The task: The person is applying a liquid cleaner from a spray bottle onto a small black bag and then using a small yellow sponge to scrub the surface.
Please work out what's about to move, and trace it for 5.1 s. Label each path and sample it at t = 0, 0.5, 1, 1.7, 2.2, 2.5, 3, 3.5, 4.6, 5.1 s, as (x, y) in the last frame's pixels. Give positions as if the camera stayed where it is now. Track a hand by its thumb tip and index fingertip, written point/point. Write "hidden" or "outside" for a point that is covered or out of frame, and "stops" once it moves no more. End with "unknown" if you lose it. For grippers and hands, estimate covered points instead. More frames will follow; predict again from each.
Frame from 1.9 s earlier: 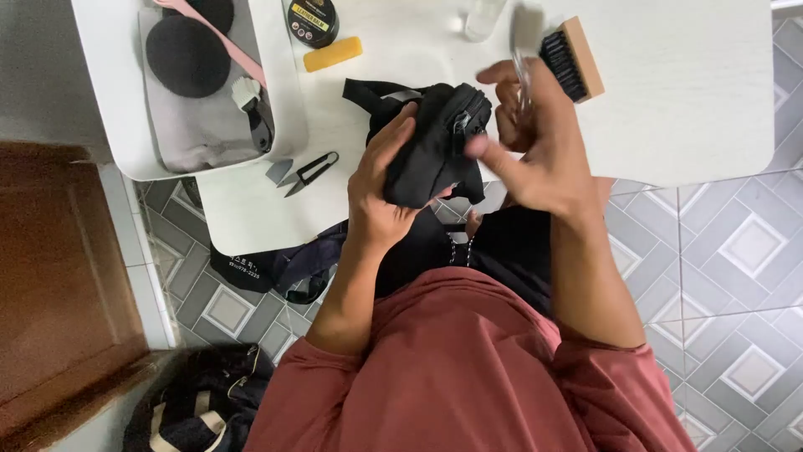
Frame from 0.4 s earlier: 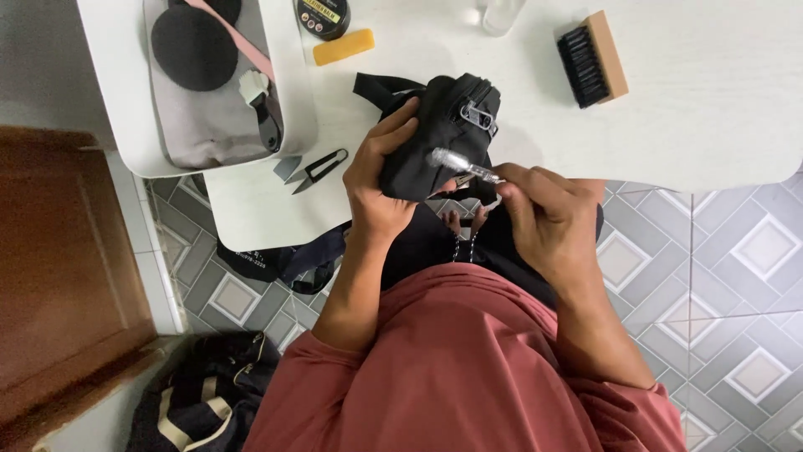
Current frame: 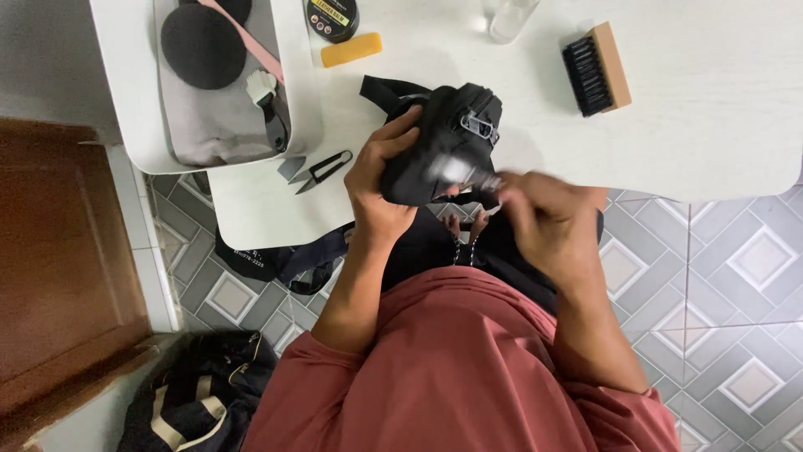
small black zippered bag: (440, 143) (435, 137) (427, 137) (428, 137) (428, 136) (425, 141) (427, 140) (424, 141) (409, 134) (409, 134)
clear toothbrush: (482, 181) (491, 164) (515, 94) (467, 96) stops
clear spray bottle: (512, 18) (512, 18) (512, 18) outside (591, 70) outside outside outside stops
small yellow sponge: (351, 49) (351, 49) (351, 49) (351, 49) (351, 49) (351, 49) (351, 49) (351, 49) (440, 38) (429, 164)
left hand: (448, 165)/(421, 134) (440, 149)/(425, 129) (448, 165)/(401, 136) (455, 165)/(397, 135) (436, 154)/(399, 132) (430, 159)/(394, 138) (442, 161)/(397, 140) (425, 156)/(392, 137) (438, 162)/(374, 136) (418, 155)/(383, 131)
right hand: (496, 184)/(492, 197) (511, 176)/(502, 178) (531, 119)/(525, 99) (514, 16)/outside (556, 80)/(671, 15) (475, 13)/outside outside (482, 38)/(503, 49) (462, 38)/(440, 39) (424, 170)/(422, 152)

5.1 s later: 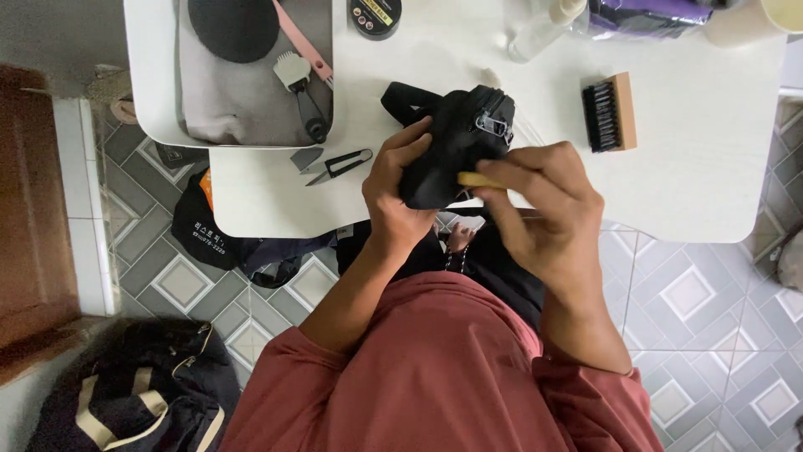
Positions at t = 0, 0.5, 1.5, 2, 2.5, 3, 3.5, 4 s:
small yellow sponge: (482, 180) (481, 176) (490, 162) (494, 156) (475, 166) (466, 178) (466, 180) (527, 152)
left hand: (460, 168)/(430, 139) (460, 164)/(434, 141) (462, 160)/(439, 141) (463, 160)/(438, 138) (473, 167)/(437, 138) (467, 168)/(435, 139) (467, 166)/(438, 139) (464, 223)/(425, 198)
right hand: (473, 184)/(478, 167) (476, 180)/(472, 166) (481, 168)/(483, 154) (488, 159)/(493, 145) (483, 163)/(483, 152) (471, 177)/(470, 161) (468, 178)/(479, 169) (530, 154)/(524, 143)

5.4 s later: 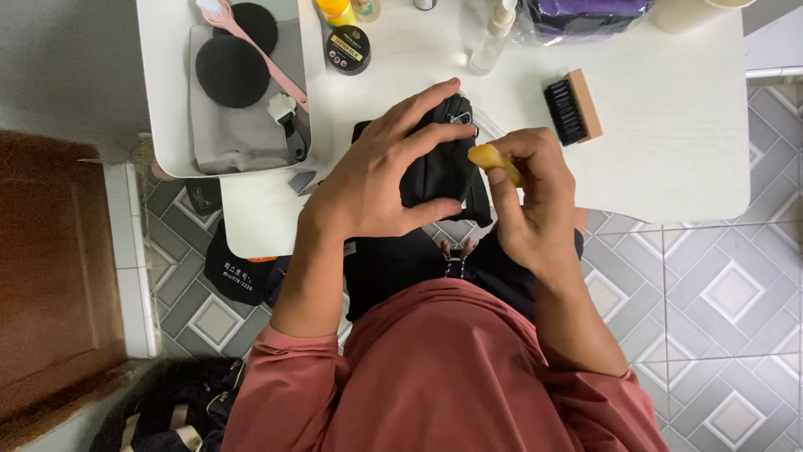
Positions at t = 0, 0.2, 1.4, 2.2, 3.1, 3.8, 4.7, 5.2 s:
small yellow sponge: (496, 163) (480, 161) (465, 214) (463, 212) (470, 211) (489, 204) (473, 191) (485, 230)
left hand: (458, 204)/(475, 130) (459, 217)/(472, 115) (420, 152)/(454, 113) (423, 150)/(452, 113) (428, 155)/(451, 110) (430, 161)/(450, 115) stops
right hand: (497, 165)/(490, 158) (479, 163)/(476, 148) (455, 221)/(452, 188) (455, 215)/(447, 188) (466, 212)/(451, 187) (487, 210)/(476, 179) (479, 201)/(459, 170) (477, 229)/(463, 204)

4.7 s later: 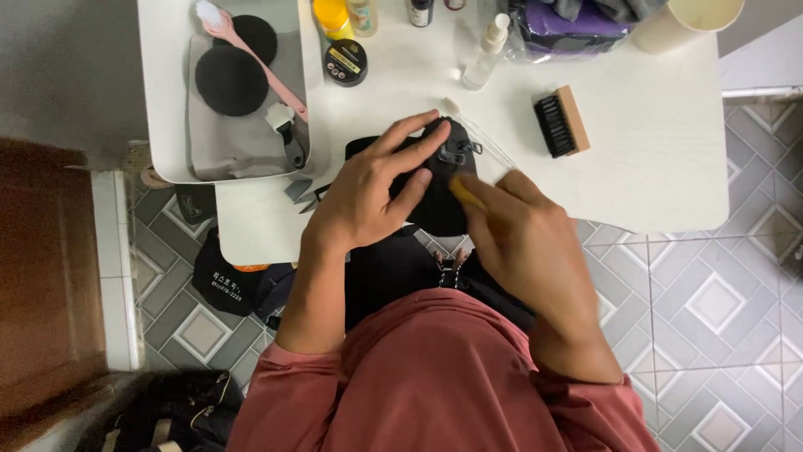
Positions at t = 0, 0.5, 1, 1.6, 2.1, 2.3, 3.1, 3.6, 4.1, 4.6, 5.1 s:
small black zippered bag: (437, 176) (436, 174) (439, 174) (433, 171) (426, 172) (423, 168) (422, 170) (422, 169) (420, 173) stops
small yellow sponge: (470, 197) (483, 234) (474, 203) (446, 187) (476, 213) (441, 188) (452, 189) (433, 175) (440, 196) (446, 213) (452, 205)
left hand: (429, 170)/(448, 126) (425, 169)/(445, 124) (428, 167)/(450, 124) (421, 157)/(453, 121) (409, 153)/(426, 130) (404, 154)/(413, 138) (404, 154)/(407, 151) (404, 151)/(407, 149) (395, 154)/(383, 139) (398, 164)/(386, 145) (396, 162)/(382, 142)
right hand: (476, 207)/(457, 177) (474, 234)/(461, 210) (464, 210)/(476, 173) (458, 200)/(450, 174) (472, 226)/(465, 196) (442, 219)/(432, 192) (447, 206)/(441, 166) (437, 208)/(425, 172) (451, 222)/(429, 183) (459, 233)/(434, 202) (467, 223)/(443, 192)

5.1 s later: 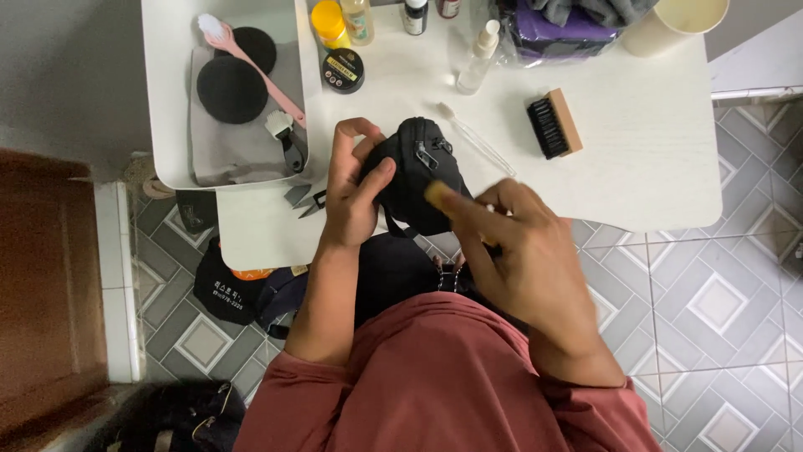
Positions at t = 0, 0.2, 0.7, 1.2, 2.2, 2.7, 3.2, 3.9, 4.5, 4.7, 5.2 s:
small black zippered bag: (414, 176) (415, 174) (418, 176) (424, 170) (437, 174) (434, 173) (432, 175) (418, 164) (423, 162) (422, 164) (416, 162)
small yellow sponge: (445, 201) (431, 191) (443, 210) (460, 208) (482, 179) (478, 177) (473, 184) (488, 208) (501, 190) (494, 194) (427, 169)
left hand: (390, 160)/(377, 142) (388, 159)/(374, 136) (386, 162)/(370, 138) (393, 158)/(414, 137) (432, 150)/(454, 124) (424, 142)/(441, 100) (428, 146)/(436, 104) (389, 143)/(408, 118) (440, 199)/(437, 127) (441, 210)/(434, 126) (436, 213)/(422, 118)
right hand: (461, 218)/(436, 188) (446, 217)/(423, 180) (457, 235)/(433, 200) (461, 217)/(437, 188) (481, 195)/(473, 165) (479, 188)/(465, 165) (477, 196)/(460, 164) (511, 216)/(479, 192) (503, 205)/(496, 181) (496, 205)/(491, 180) (441, 197)/(424, 168)

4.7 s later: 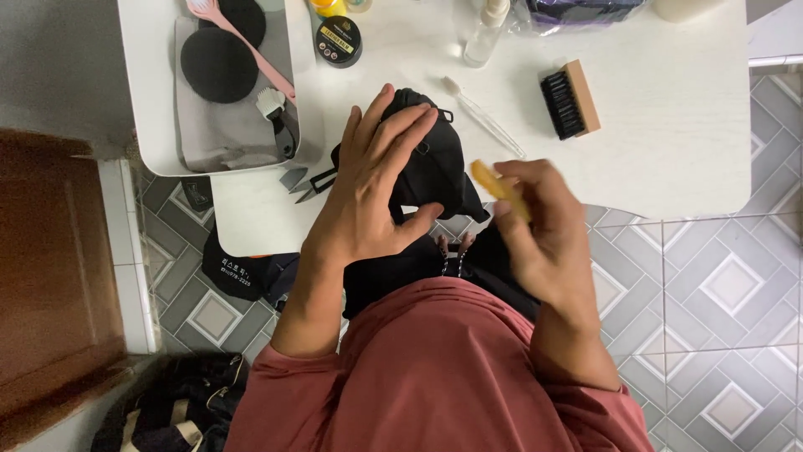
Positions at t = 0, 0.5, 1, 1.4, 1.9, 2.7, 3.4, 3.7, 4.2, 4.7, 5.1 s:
small yellow sponge: (499, 190) (426, 161) (490, 179) (434, 161) (447, 186) (440, 161) (464, 222) (433, 186) (461, 195) (481, 202) (474, 189)
left hand: (442, 205)/(434, 114) (437, 208)/(420, 105) (449, 205)/(417, 161) (451, 206)/(411, 145) (461, 215)/(420, 117) (459, 211)/(421, 118) (421, 197)/(420, 113) (384, 191)/(419, 111) (382, 191)/(420, 116) (385, 193)/(429, 117) (377, 194)/(419, 113)
right hand: (502, 202)/(496, 174) (442, 191)/(423, 160) (496, 188)/(481, 162) (449, 191)/(428, 155) (461, 215)/(437, 173) (458, 190)/(439, 157) (476, 242)/(452, 213) (452, 207)/(423, 176) (468, 217)/(451, 185) (482, 216)/(460, 181) (474, 207)/(457, 169)

